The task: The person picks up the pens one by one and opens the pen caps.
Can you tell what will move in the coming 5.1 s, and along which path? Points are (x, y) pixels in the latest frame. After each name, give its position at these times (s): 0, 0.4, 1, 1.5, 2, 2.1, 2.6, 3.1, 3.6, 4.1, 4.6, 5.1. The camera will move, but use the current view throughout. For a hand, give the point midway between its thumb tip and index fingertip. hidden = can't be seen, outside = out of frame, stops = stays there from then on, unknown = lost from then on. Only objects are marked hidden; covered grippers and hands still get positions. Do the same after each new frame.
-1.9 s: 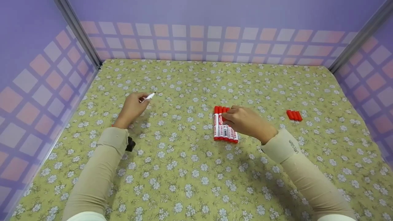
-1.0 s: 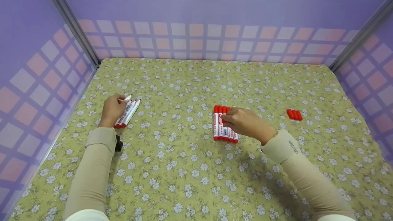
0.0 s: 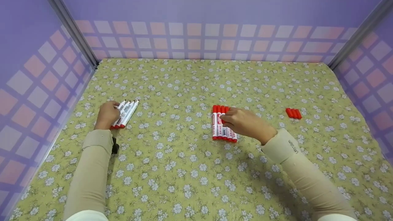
white marker pen with red end: (119, 109) (121, 109) (117, 113) (115, 116) stops
red pen cap: (223, 118) (223, 118) (228, 116) (245, 103) (263, 95) (266, 95) (281, 96) (293, 100) (298, 105) (299, 110) stops
left hand: (117, 105) (116, 106) (122, 101) (143, 98) (169, 102) (174, 102) (196, 109) (207, 113) (212, 115) (214, 118) stops
right hand: (222, 123) (222, 123) (226, 115) (240, 103) (258, 94) (261, 93) (275, 93) (288, 97) (294, 101) (296, 106) stops

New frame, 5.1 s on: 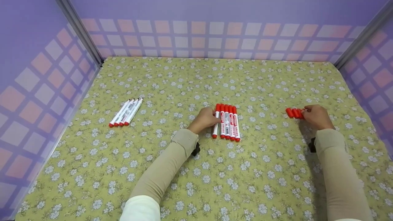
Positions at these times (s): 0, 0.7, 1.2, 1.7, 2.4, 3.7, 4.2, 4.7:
white marker pen with red end: (216, 123) (214, 122) (211, 117) (211, 109) (214, 112) (217, 115) (218, 115) (203, 108)
red pen cap: (218, 107) (219, 105) (223, 103) (225, 103) (228, 108) hidden hidden (226, 111)
left hand: (217, 118) (215, 114) (214, 108) (217, 105) (220, 109) (220, 114) (220, 113) (206, 106)
right hand: (300, 106) (296, 97) (279, 92) (252, 94) (225, 106) (222, 114) stops

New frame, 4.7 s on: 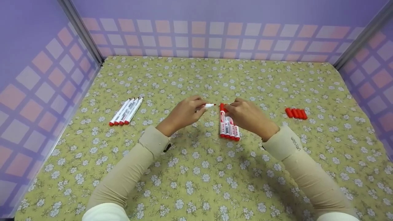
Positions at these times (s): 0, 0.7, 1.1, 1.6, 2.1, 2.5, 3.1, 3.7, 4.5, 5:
white marker pen with red end: (203, 107) (168, 97) (152, 100) (142, 104) (141, 104) (142, 106) (143, 105) (135, 116) stops
red pen cap: (226, 110) (226, 112) (226, 113) (228, 114) (228, 114) (228, 115) (230, 111) (249, 101) (283, 97) (299, 101)
left hand: (206, 105) (170, 95) (152, 98) (141, 103) (137, 107) (138, 108) (141, 101) (169, 101) (208, 110) (218, 112)
right hand: (223, 111) (224, 113) (225, 114) (226, 115) (227, 117) (226, 117) (227, 111) (246, 98) (278, 95) (294, 100)

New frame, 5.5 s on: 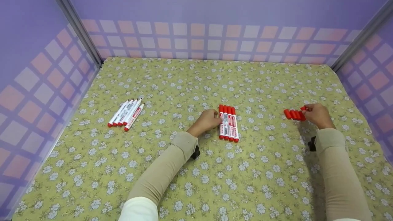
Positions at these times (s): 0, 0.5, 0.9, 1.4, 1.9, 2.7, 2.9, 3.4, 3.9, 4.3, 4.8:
red pen cap: (304, 108) (305, 112) (306, 114) stops
white marker pen with red end: (222, 124) (221, 124) (221, 124) (221, 124) (220, 124) (215, 121) (214, 120) (217, 113) (219, 113) (219, 115) (221, 117)
red pen cap: (221, 108) (221, 108) (221, 108) (221, 108) (221, 108) (222, 106) (223, 106) (227, 108) (231, 110) (229, 114) hidden

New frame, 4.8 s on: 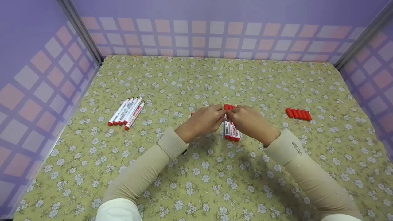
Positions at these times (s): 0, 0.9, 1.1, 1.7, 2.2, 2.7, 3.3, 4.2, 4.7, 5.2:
white marker pen with red end: (222, 116) (221, 118) (222, 119) (220, 119) (217, 118) (203, 113) (181, 107) (153, 107) (147, 108) (145, 109)
left hand: (224, 115) (223, 118) (222, 119) (221, 119) (219, 119) (205, 112) (181, 105) (150, 107) (143, 109) (140, 111)

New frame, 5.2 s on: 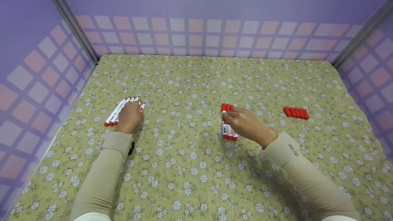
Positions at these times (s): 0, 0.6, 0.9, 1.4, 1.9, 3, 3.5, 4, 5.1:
white marker pen with red end: (142, 109) (142, 108) (140, 112) (136, 118) stops
red pen cap: (224, 118) (225, 118) (229, 115) (244, 103) (267, 96) (303, 101) (309, 107) (311, 113) (310, 113)
left hand: (137, 111) (138, 111) (145, 104) (168, 103) (194, 106) (217, 113) (219, 114) (222, 115) (223, 117)
right hand: (221, 116) (222, 116) (226, 112) (241, 102) (263, 94) (298, 98) (305, 103) (307, 108) (307, 109)

